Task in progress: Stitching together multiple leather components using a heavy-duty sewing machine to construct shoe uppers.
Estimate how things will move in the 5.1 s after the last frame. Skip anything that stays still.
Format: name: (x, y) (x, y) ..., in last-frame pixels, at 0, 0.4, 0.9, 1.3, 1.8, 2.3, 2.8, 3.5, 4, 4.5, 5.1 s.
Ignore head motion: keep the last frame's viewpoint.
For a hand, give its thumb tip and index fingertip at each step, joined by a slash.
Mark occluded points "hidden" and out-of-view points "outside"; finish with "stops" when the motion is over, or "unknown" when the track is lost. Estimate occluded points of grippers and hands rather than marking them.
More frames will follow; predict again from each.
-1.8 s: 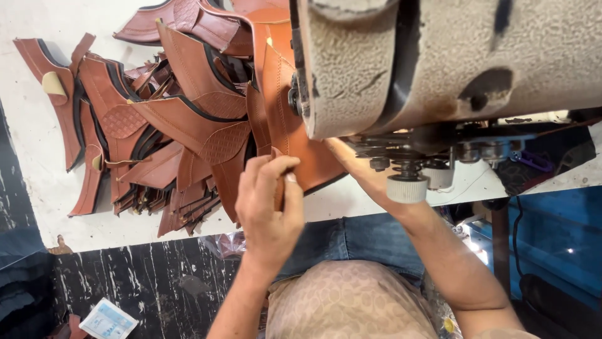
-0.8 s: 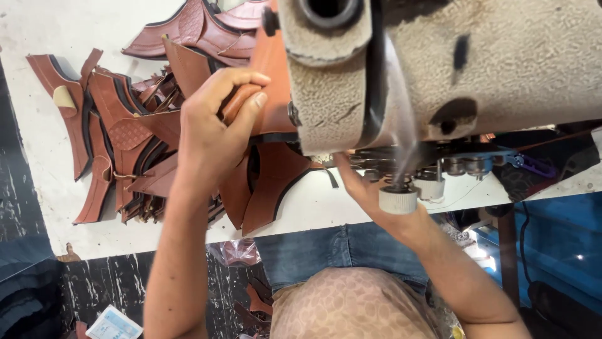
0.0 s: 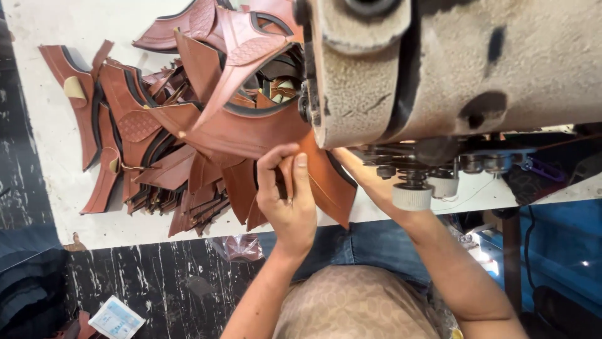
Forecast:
brown leather shoe upper: (277, 141) (280, 111) (286, 56) (296, 51) (300, 34) stops
brown leather shoe upper: hidden hidden hidden (381, 188) (319, 177) (308, 146) (309, 138) (308, 140) (308, 140) (292, 110) (274, 88)
left hand: (302, 159)/(291, 147) (329, 195)/(284, 160) (296, 155)/(270, 110) (293, 151)/(282, 125) (305, 168)/(294, 135) (326, 168)/(308, 178) (328, 161)/(305, 149) (305, 152)/(297, 157) (304, 147)/(293, 130) (288, 110)/(291, 84) (277, 82)/(273, 64)
right hand: (366, 151)/(344, 126) (368, 148)/(341, 127) (422, 139)/(401, 139) (426, 145)/(408, 138) (343, 165)/(340, 145) (362, 155)/(345, 131) (375, 143)/(343, 129) (377, 139)/(343, 130) (373, 138)/(341, 128) (366, 133)/(344, 110) (367, 155)/(355, 137)

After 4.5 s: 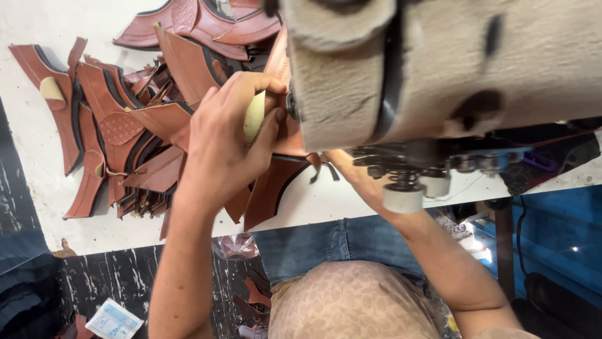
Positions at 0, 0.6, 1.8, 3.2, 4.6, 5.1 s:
brown leather shoe upper: (280, 113) (260, 88) (258, 123) (212, 21) stops
brown leather shoe upper: hidden hidden hidden (315, 173) (276, 126) (250, 80)
left hand: (274, 115)/(276, 88) (263, 86)/(257, 67) (300, 177)/(257, 147) (301, 164)/(283, 137) (266, 120)/(264, 100) (260, 72)/(260, 52)
right hand: (359, 134)/(334, 110) (360, 155)/(347, 138) (352, 147)/(323, 124) (367, 149)/(338, 140) (348, 137)/(317, 126) (347, 140)/(317, 126)

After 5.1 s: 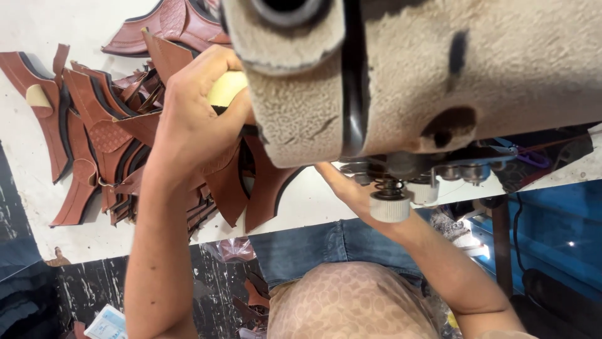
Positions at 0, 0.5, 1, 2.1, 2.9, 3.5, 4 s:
brown leather shoe upper: (243, 99) (253, 136) (267, 154) (260, 68) (275, 44) stops
brown leather shoe upper: hidden hidden hidden (370, 190) (307, 198) (289, 168) (275, 133)
left hand: (253, 91)/(252, 71) (264, 156)/(255, 144) (287, 167)/(272, 148) (276, 167)/(251, 125) (298, 178)/(288, 145) (281, 180)/(274, 170) (268, 128)/(270, 115)
right hand: (347, 152)/(314, 139) (371, 157)/(350, 148) (343, 163)/(326, 133) (428, 129)/(408, 131) (368, 157)/(337, 136) (368, 152)/(337, 139) (327, 168)/(320, 159)

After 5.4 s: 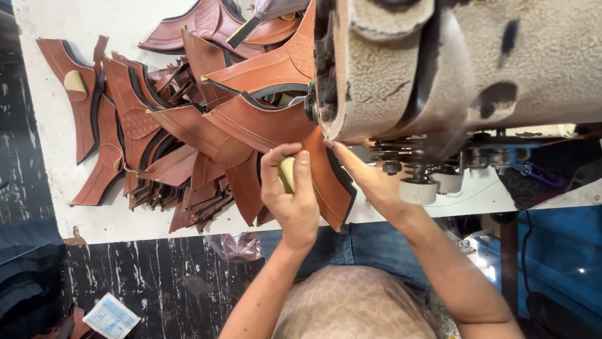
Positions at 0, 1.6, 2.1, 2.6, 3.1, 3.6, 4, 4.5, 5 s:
brown leather shoe upper: (296, 141) (307, 43) (307, 43) (307, 43) (307, 43) (307, 43) (307, 43) (307, 43) hidden
brown leather shoe upper: hidden (337, 170) (326, 156) (314, 138) (304, 96) (296, 80) (278, 124) (302, 132) (285, 86)
left hand: (303, 157)/(295, 149) (336, 171)/(303, 136) (313, 143)/(306, 112) (307, 165)/(300, 152) (297, 103)/(301, 75) (290, 81)/(289, 57) (294, 141)/(281, 124) (313, 149)/(300, 128) (331, 181)/(286, 141)
right hand: (344, 158)/(331, 140) (353, 170)/(365, 146) (381, 139)/(351, 119) (375, 141)/(344, 122) (356, 145)/(351, 122) (374, 158)/(348, 143) (383, 154)/(378, 141) (356, 159)/(343, 132) (364, 157)/(352, 128)

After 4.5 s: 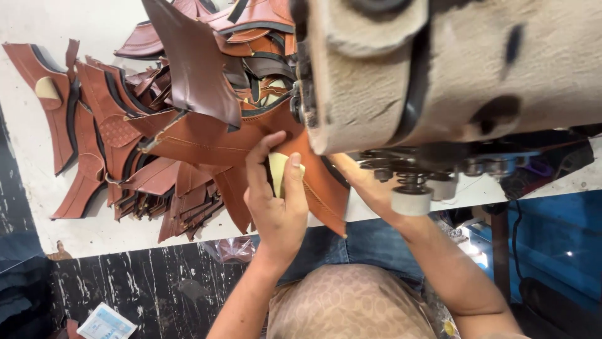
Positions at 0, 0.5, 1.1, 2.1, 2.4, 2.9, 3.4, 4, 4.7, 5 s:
brown leather shoe upper: (277, 141) (256, 93) (262, 69) (283, 57) stops
brown leather shoe upper: hidden hidden (369, 181) (310, 171) (301, 157) (291, 131) (262, 94) (262, 124) (265, 156) (258, 133)
left hand: (292, 157)/(276, 136) (313, 188)/(263, 150) (277, 142)/(250, 95) (298, 159)/(286, 129) (316, 176)/(298, 190) (280, 145)/(265, 128) (270, 102)/(258, 84) (266, 140)/(259, 135) (303, 192)/(261, 165) (303, 204)/(266, 173)
right hand: (339, 162)/(324, 135) (348, 159)/(334, 130) (357, 175)/(352, 157) (366, 142)/(332, 125) (362, 148)/(340, 121) (344, 146)/(336, 118) (324, 175)/(318, 142) (369, 158)/(360, 137) (340, 172)/(324, 144) (329, 168)/(317, 143)

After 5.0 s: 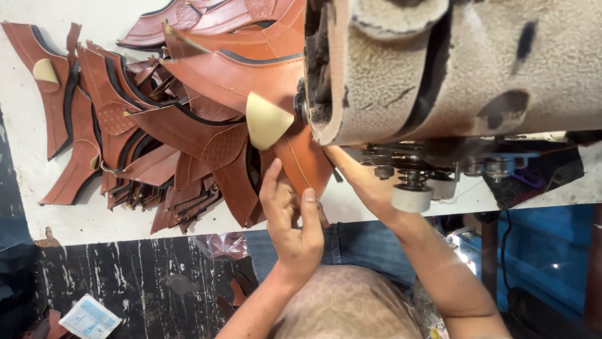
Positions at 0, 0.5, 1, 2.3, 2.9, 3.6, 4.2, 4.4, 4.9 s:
brown leather shoe upper: (277, 113) (277, 35) (259, 16) stops
bunch of brown leather uppers: (202, 137) (202, 137) (192, 154) (142, 193) (19, 115) (105, 113) (73, 127) outside (381, 224)
Y-shaped brown leather piece: (203, 101) (203, 101) (203, 101) (203, 101) (203, 101) (203, 101) (203, 112) (207, 129) (193, 124)
left hand: (310, 194)/(275, 161) (275, 136)/(260, 99) (262, 175)/(216, 160) (221, 201)/(161, 188) (79, 150)/(36, 118) (143, 138)/(121, 125) (111, 158)/(81, 136) (90, 183)/(38, 167) (331, 217)/(321, 195)
right hand: (337, 160)/(327, 135) (327, 149)/(317, 131) (369, 78)/(371, 75) (375, 114)/(374, 117) (356, 153)/(356, 152) (257, 161)/(252, 134) (231, 126)/(218, 78) (240, 145)/(229, 100) (366, 211)/(375, 173)

